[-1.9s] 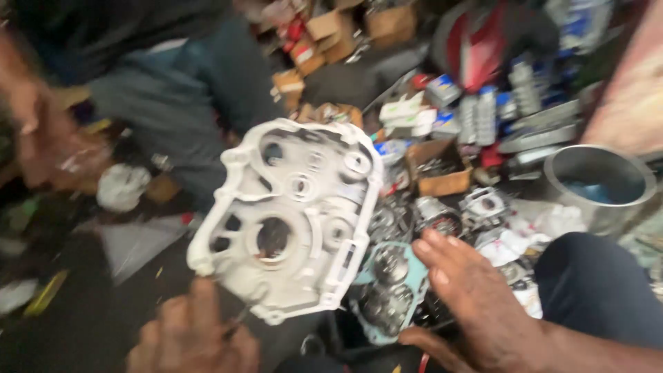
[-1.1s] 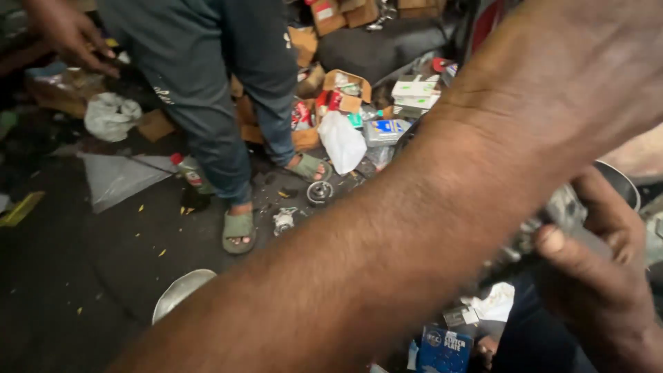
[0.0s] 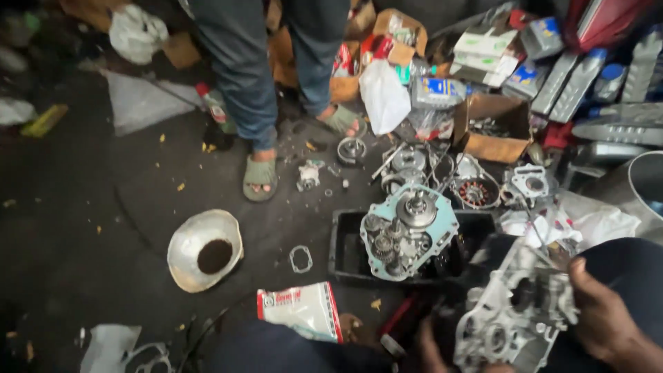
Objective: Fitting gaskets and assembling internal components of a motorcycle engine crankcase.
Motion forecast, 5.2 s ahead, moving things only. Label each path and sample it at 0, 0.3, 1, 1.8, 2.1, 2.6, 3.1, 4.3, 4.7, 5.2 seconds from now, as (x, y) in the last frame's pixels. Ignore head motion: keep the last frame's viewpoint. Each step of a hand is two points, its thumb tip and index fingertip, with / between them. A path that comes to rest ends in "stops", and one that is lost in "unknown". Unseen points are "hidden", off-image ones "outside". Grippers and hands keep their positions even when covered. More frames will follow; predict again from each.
silver crankcase half with long studs: (508, 311) (584, 318) (560, 303) (527, 307) (524, 291) (528, 291) (451, 269) (397, 214) (395, 220) (401, 218)
right hand: (577, 265)/(538, 260) (624, 265)/(578, 266) (615, 250)/(578, 247) (581, 229)/(538, 235) (582, 249)/(540, 244) (588, 241)/(542, 236) (539, 203)/(486, 215) (454, 159)/(444, 169) (452, 169)/(442, 177) (453, 169)/(433, 181)

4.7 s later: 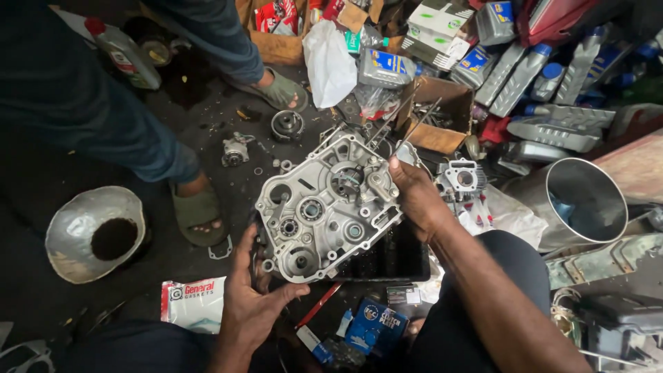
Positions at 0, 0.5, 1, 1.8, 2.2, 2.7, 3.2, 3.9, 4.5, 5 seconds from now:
left hand: (303, 284)/(258, 227) (310, 282)/(266, 219) (310, 286)/(267, 230) (310, 282)/(267, 227) (309, 281)/(265, 225) (294, 265)/(270, 234) (297, 262)/(271, 232) (292, 253)/(291, 259) (294, 261)/(289, 251) (294, 258)/(278, 243)
right hand: (391, 160)/(384, 166) (393, 159)/(374, 169) (381, 176)/(386, 161) (377, 174)/(381, 168) (380, 179)/(384, 168) (378, 191)/(377, 179) (373, 185)/(377, 173) (351, 153)/(351, 139) (342, 158)/(350, 158) (338, 153)/(343, 152)

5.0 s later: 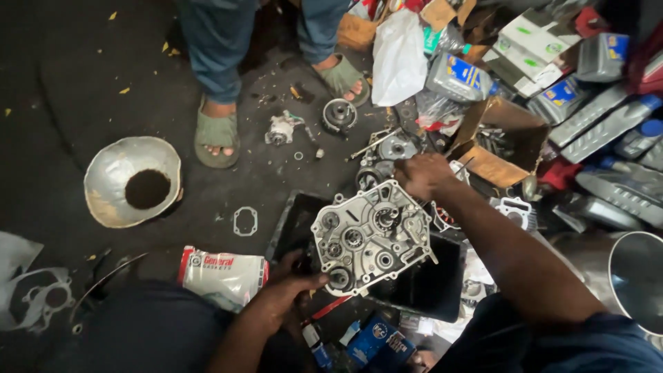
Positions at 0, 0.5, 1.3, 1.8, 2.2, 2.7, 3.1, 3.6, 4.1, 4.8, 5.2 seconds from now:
silver crankcase half with long studs: (373, 236) (375, 229) (369, 234) (374, 236) (371, 239) (365, 251) (367, 266) (366, 278) (373, 285) hidden hidden
crankcase half with gears and pale blue gasket: hidden hidden hidden hidden hidden (306, 347) (362, 264) (372, 264) (383, 267) (396, 277) (395, 279)
left hand: (328, 280)/(309, 252) (324, 278)/(307, 255) (296, 267)/(292, 241) (310, 246)/(323, 263) (272, 250)/(308, 236) (210, 257)/(283, 231) (228, 263)/(277, 236) (246, 258)/(302, 229) (249, 258)/(307, 233) (256, 254)/(313, 239) (258, 259)/(315, 245)
right hand: (397, 173)/(400, 170) (395, 172)/(402, 167) (434, 184)/(430, 187) (422, 185)/(414, 190) (458, 187)/(460, 171) (579, 202)/(524, 120) (586, 190)/(510, 164) (477, 201)/(460, 206) (467, 232)/(455, 224) (469, 229)/(471, 222) (475, 229)/(478, 226)

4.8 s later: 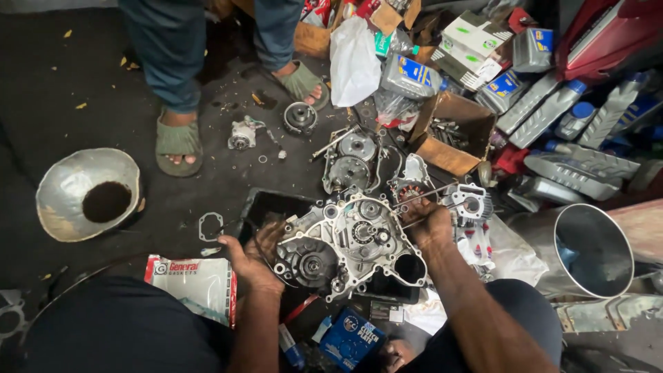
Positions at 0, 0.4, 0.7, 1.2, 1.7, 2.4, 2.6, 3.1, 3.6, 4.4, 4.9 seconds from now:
blue and white sealant tube: (290, 348) (290, 348) (290, 348) (290, 348) (290, 348) (290, 348) (290, 348) (290, 348) (352, 330) (312, 311) (312, 311)
left hand: (218, 242)/(276, 226) (220, 245)/(277, 231) (232, 243)/(279, 234) (260, 262)/(259, 268) (345, 220)/(361, 207) (370, 221)/(359, 219) (378, 230)/(349, 232) (317, 319)/(311, 320) outside outside (426, 271)/(430, 242)
right hand: (423, 206)/(424, 199) (431, 206)/(432, 204) (433, 206)/(430, 201) (462, 191)/(454, 189) (567, 319)/(561, 319) outside outside outside outside outside outside

